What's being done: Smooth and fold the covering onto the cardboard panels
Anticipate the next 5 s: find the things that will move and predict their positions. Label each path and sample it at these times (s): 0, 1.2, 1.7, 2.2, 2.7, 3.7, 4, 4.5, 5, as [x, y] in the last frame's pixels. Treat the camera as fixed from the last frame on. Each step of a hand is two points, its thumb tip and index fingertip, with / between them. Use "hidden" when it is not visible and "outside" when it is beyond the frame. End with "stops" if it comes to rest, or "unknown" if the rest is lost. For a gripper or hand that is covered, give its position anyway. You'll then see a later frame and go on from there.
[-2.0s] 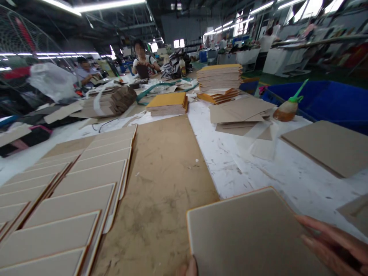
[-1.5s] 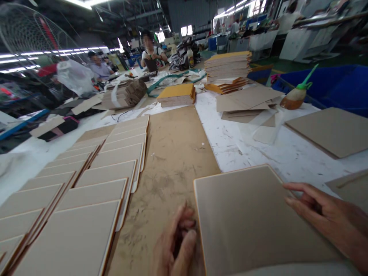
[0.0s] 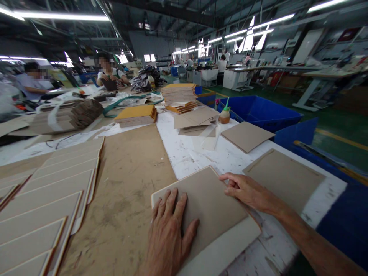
cardboard panel with orange-edged covering: [206, 215] [205, 227] [198, 217] [197, 213] [195, 221] [194, 224] [194, 224] [192, 214] [192, 210]
left hand: [192, 220]/[186, 196] [147, 207]/[152, 207] [146, 200]/[148, 202] [139, 205]/[141, 202] [142, 204]/[147, 201] [149, 205]/[156, 199] stops
right hand: [228, 188]/[220, 181] [210, 198]/[209, 177] [220, 182]/[218, 170] [223, 173]/[220, 167] [207, 178]/[204, 162] [179, 202]/[173, 195] [171, 197]/[171, 199] [170, 193]/[170, 197] [171, 192]/[171, 197]

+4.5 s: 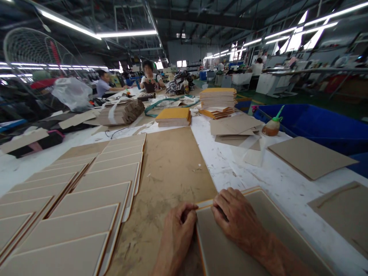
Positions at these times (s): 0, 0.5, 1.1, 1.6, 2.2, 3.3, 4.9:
cardboard panel with orange-edged covering: [247, 242] [247, 236] [246, 237] [255, 252] [256, 267] outside hidden
left hand: [194, 211]/[200, 211] [194, 211]/[200, 211] [193, 211]/[199, 211] [194, 211]/[199, 207] [193, 211]/[199, 212] [217, 250]/[223, 260] unknown
right hand: [216, 206]/[216, 211] [217, 205]/[216, 210] [217, 203]/[217, 208] [236, 203]/[236, 204] [248, 226]/[243, 207] outside unknown

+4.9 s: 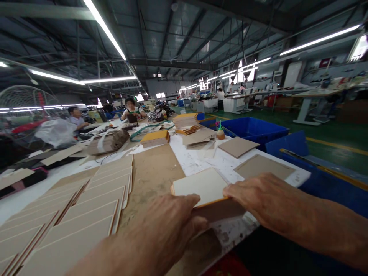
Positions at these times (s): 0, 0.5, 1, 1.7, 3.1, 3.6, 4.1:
cardboard panel with orange-edged covering: [213, 226] [228, 240] [223, 235] [206, 228] [196, 225] [221, 252] [211, 237]
left hand: [199, 221]/[200, 217] [214, 237]/[212, 243] [202, 217]/[201, 236] [203, 202]/[197, 212] [182, 234]/[185, 239] [184, 249]/[181, 262] [179, 220]/[174, 236]
right hand: [248, 205]/[232, 211] [257, 228]/[247, 240] [240, 204]/[236, 215] [220, 191]/[224, 199] unknown

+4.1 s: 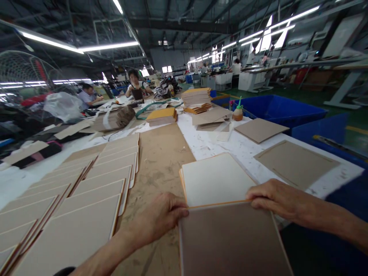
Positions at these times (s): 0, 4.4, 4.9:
cardboard panel with orange-edged covering: [231, 242] [159, 137] [159, 137]
grey cardboard sheet with glue lines: [296, 163] [296, 163] [306, 155]
right hand: [251, 202]/[249, 211] [315, 156]/[311, 148] unknown

